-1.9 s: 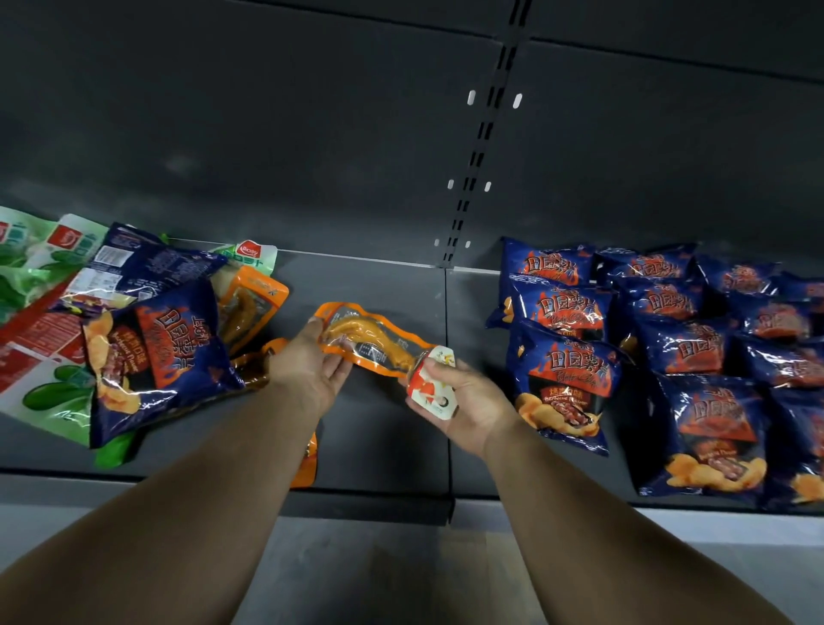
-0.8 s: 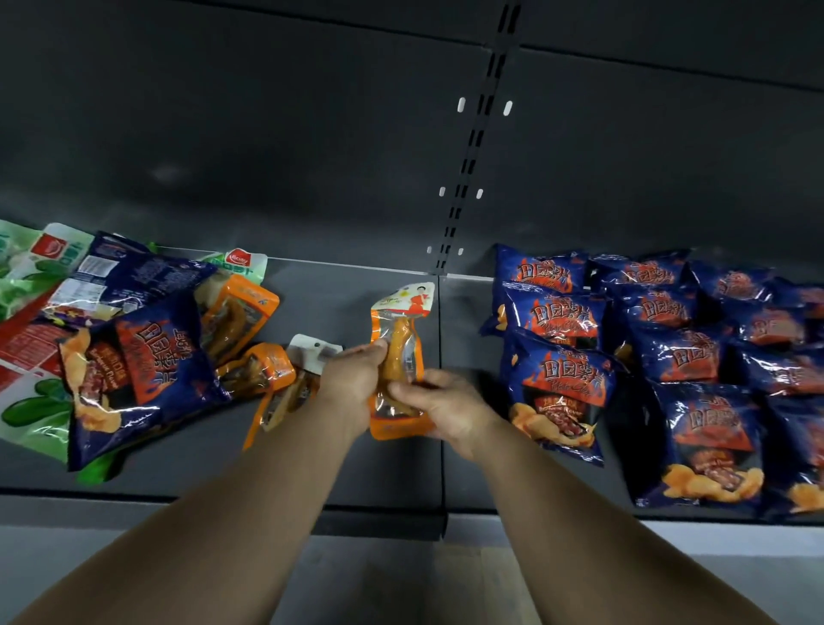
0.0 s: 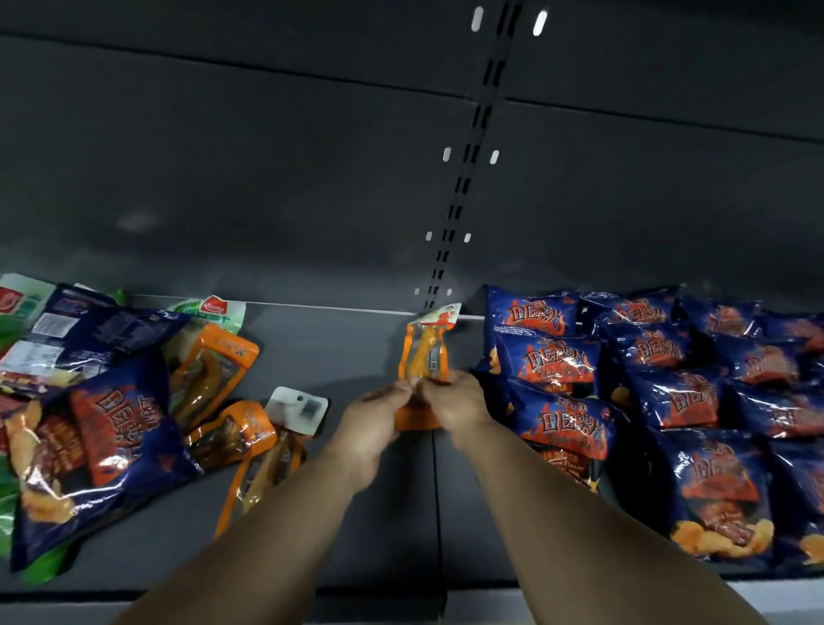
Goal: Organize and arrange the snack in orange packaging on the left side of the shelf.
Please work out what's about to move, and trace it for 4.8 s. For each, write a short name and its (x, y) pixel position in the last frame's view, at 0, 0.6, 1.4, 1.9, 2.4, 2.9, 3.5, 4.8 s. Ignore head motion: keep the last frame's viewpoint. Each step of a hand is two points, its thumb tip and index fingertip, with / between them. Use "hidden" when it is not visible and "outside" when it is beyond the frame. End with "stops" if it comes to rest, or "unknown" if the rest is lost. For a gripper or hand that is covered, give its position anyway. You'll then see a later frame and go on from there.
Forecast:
orange vacuum snack pack: (425, 363) (431, 372) (432, 373) (430, 381) stops
orange vacuum snack pack: (273, 464) (273, 464) (273, 464) (276, 480) (329, 412) (356, 428) (368, 442) (369, 444)
left hand: (407, 386)/(420, 379) (427, 407)/(438, 409) (330, 421)/(338, 424) (293, 483)/(248, 470) (322, 439)/(318, 445) (308, 421)/(330, 417) (321, 416)/(337, 417) (333, 431)/(342, 418)
right hand: (410, 378)/(414, 380) (427, 406)/(434, 369) (382, 409)/(389, 394) (339, 429)/(343, 419) (354, 399)/(350, 424) (372, 407)/(356, 417) (383, 403)/(363, 419) (373, 443)/(369, 426)

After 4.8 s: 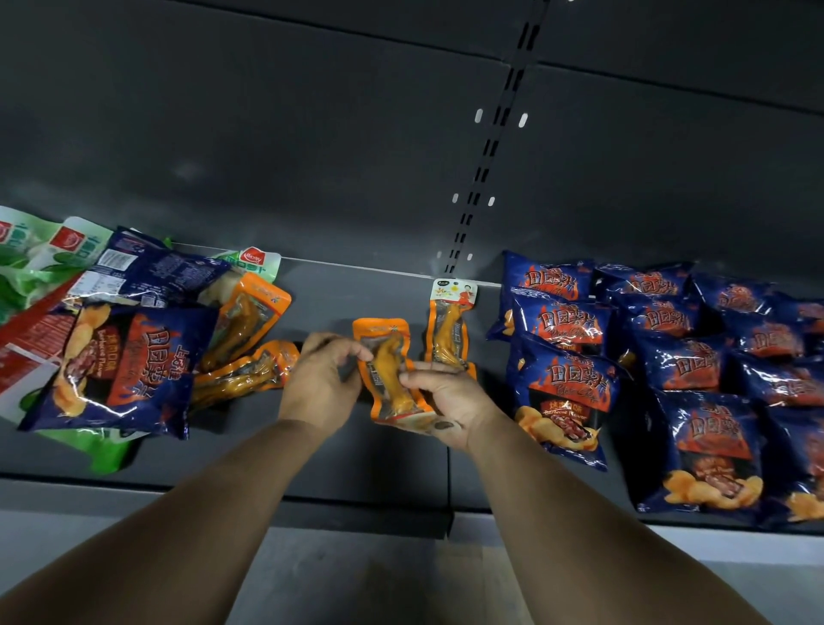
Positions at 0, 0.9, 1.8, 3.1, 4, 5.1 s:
orange vacuum snack pack: (393, 376) (392, 437) (393, 348) (450, 399) stops
left hand: (360, 368)/(369, 356) (347, 355)/(335, 337) (328, 351)/(330, 351) (433, 391)/(435, 398) (436, 387)/(438, 350) (431, 383)/(428, 346)
right hand: (395, 380)/(392, 365) (391, 427)/(385, 415) (446, 352)/(445, 344) (472, 394)/(471, 373) (471, 390)/(473, 354) (472, 385)/(475, 357)

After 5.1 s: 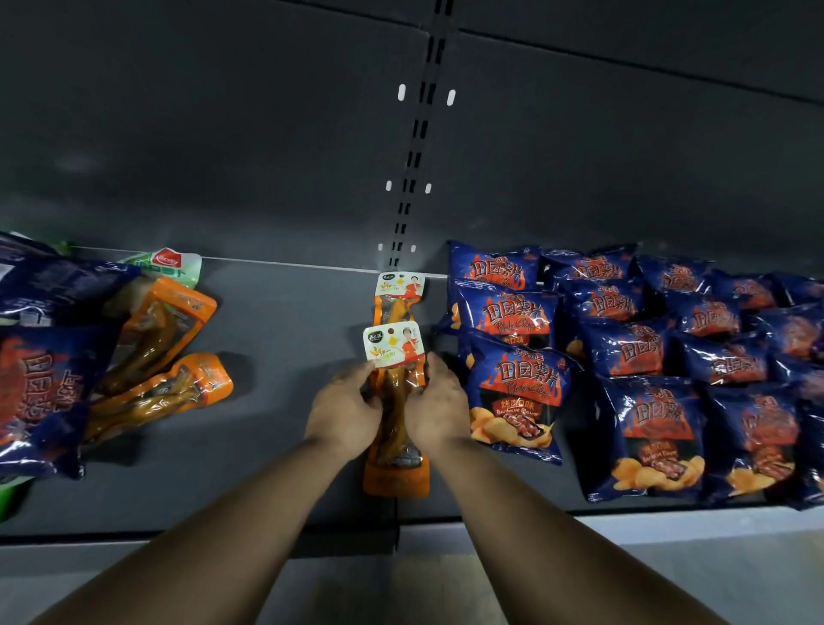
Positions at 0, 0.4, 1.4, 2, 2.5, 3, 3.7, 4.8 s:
orange vacuum snack pack: (394, 408) (394, 411) (372, 408) (372, 408) (372, 408) (372, 408) (372, 408) (379, 443)
orange vacuum snack pack: (144, 403) (144, 403) (172, 385) (167, 395) (227, 346) (281, 334) (314, 328) (340, 310)
left hand: (374, 387)/(371, 347) (375, 387)/(375, 348) (178, 410)/(194, 397) (178, 412)/(195, 416) (221, 367)/(241, 362) (288, 340)/(297, 338) (308, 347)/(314, 334) (336, 334)/(343, 321)
right hand: (419, 386)/(423, 355) (420, 380)/(431, 340) (215, 391)/(219, 409) (216, 380)/(210, 383) (284, 349)/(279, 344) (324, 374)/(320, 357) (335, 334)/(339, 332) (350, 354)/(361, 332)

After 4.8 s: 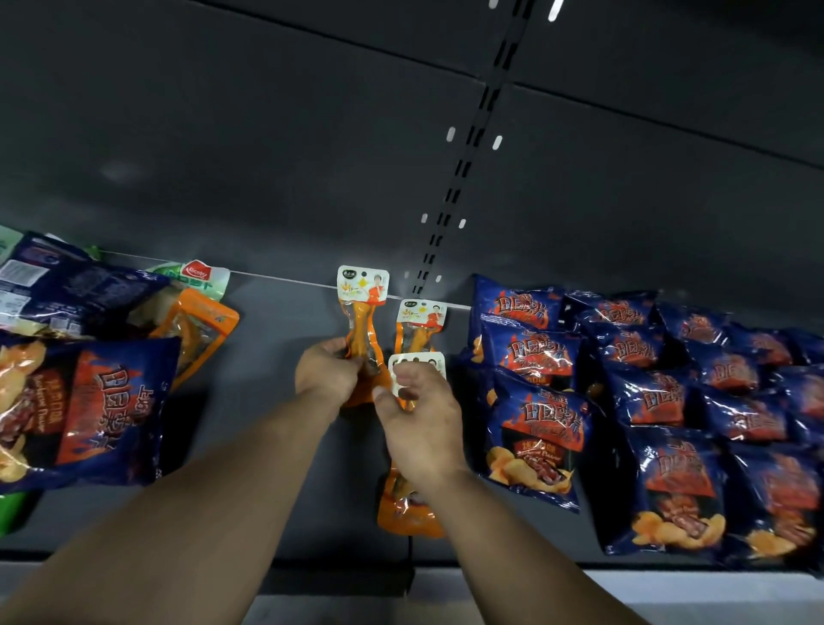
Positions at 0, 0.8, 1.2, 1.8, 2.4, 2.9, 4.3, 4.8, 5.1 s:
orange vacuum snack pack: (403, 479) (401, 464) (400, 472) (419, 435) stops
orange vacuum snack pack: (363, 335) (381, 333) stops
blue chip bag: (71, 410) (71, 410) (71, 410) (71, 410) (95, 457) (181, 348) (543, 464) (540, 481) (548, 483)
left hand: (358, 359)/(365, 346) (362, 351)/(358, 359) (365, 352)/(359, 364) (259, 349)/(255, 360) (133, 421)/(110, 367) (174, 287)/(157, 307) (561, 486)/(518, 438) (533, 504)/(498, 437) (548, 507)/(512, 465)
right hand: (377, 383)/(388, 361) (383, 392)/(394, 371) (383, 394)/(394, 373) (278, 398)/(296, 374) (223, 417)/(249, 392) (248, 350)/(308, 345) (566, 457)/(556, 447) (560, 473)/(571, 453) (563, 481)/(578, 457)

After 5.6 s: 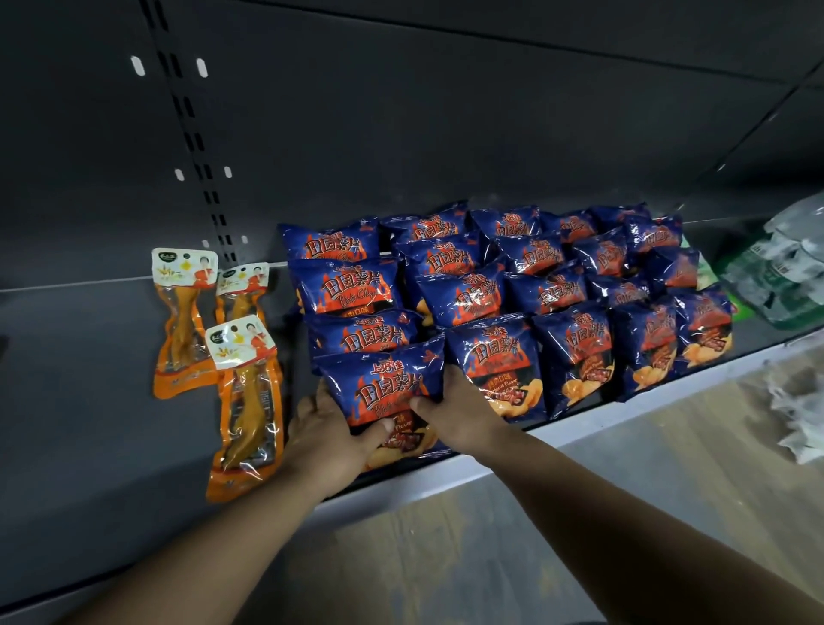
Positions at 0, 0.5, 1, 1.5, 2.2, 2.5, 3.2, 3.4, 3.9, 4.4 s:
orange vacuum snack pack: (247, 406) (247, 406) (247, 406) (242, 409) (186, 430) stops
orange vacuum snack pack: outside outside outside outside outside outside (48, 448) (90, 442) (121, 438) (109, 439)
blue chip bag: (385, 402) (385, 408) (388, 407) (363, 394) stops
left hand: (388, 416)/(337, 379) (373, 399)/(347, 384) (369, 387)/(328, 357) (201, 362)/(203, 358) outside outside outside (36, 393)/(50, 393) (71, 398)/(86, 395) (52, 399)/(60, 403)
right hand: (411, 393)/(429, 374) (411, 393)/(429, 376) (424, 373)/(448, 344) (225, 356)/(248, 387) outside outside (29, 376)/(46, 339) (41, 416)/(64, 393) (97, 396)/(115, 378) (151, 406)/(146, 378)

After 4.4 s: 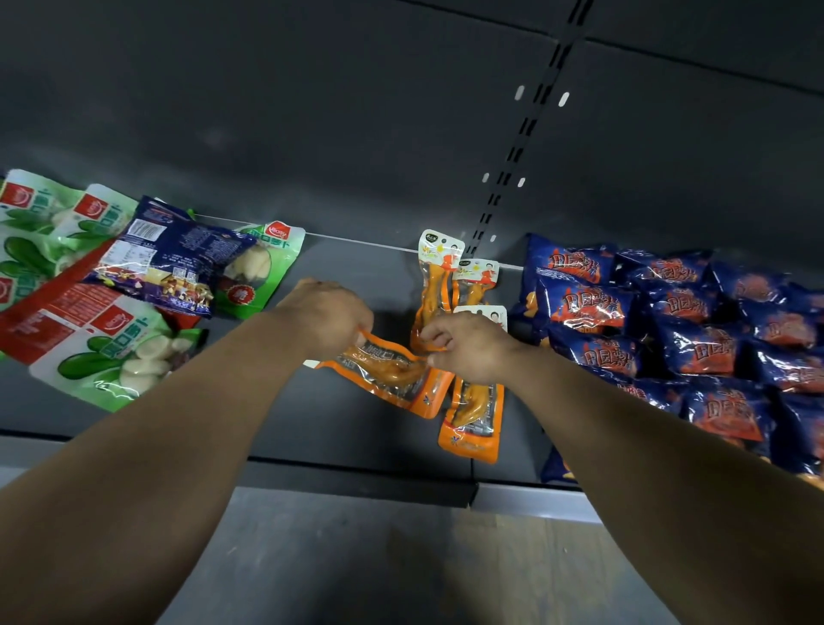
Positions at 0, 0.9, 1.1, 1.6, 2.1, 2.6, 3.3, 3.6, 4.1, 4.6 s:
orange vacuum snack pack: (475, 393) (475, 393) (475, 393) (475, 393) (475, 393) (475, 393) (483, 373) (480, 372) (486, 364) (486, 364)
orange vacuum snack pack: (381, 369) (398, 367) (400, 344) (397, 293) (414, 356) (433, 374) (435, 373) (434, 372) (433, 357) (433, 357)
left hand: (370, 327)/(367, 331) (392, 321)/(394, 317) (378, 250)/(363, 226) (388, 283)/(403, 298) (415, 363)/(415, 361) (435, 370)/(429, 379) (432, 364)/(424, 370) (436, 361)/(421, 360) (362, 346)/(346, 353) (225, 363)/(205, 376)
right hand: (427, 355)/(419, 332) (438, 392)/(435, 350) (440, 382)/(437, 362) (410, 350)/(414, 347) (412, 414)/(420, 423) (443, 428)/(455, 436) (468, 409)/(480, 421) (461, 388)/(472, 396) (376, 345)/(394, 353) (293, 377)/(332, 384)

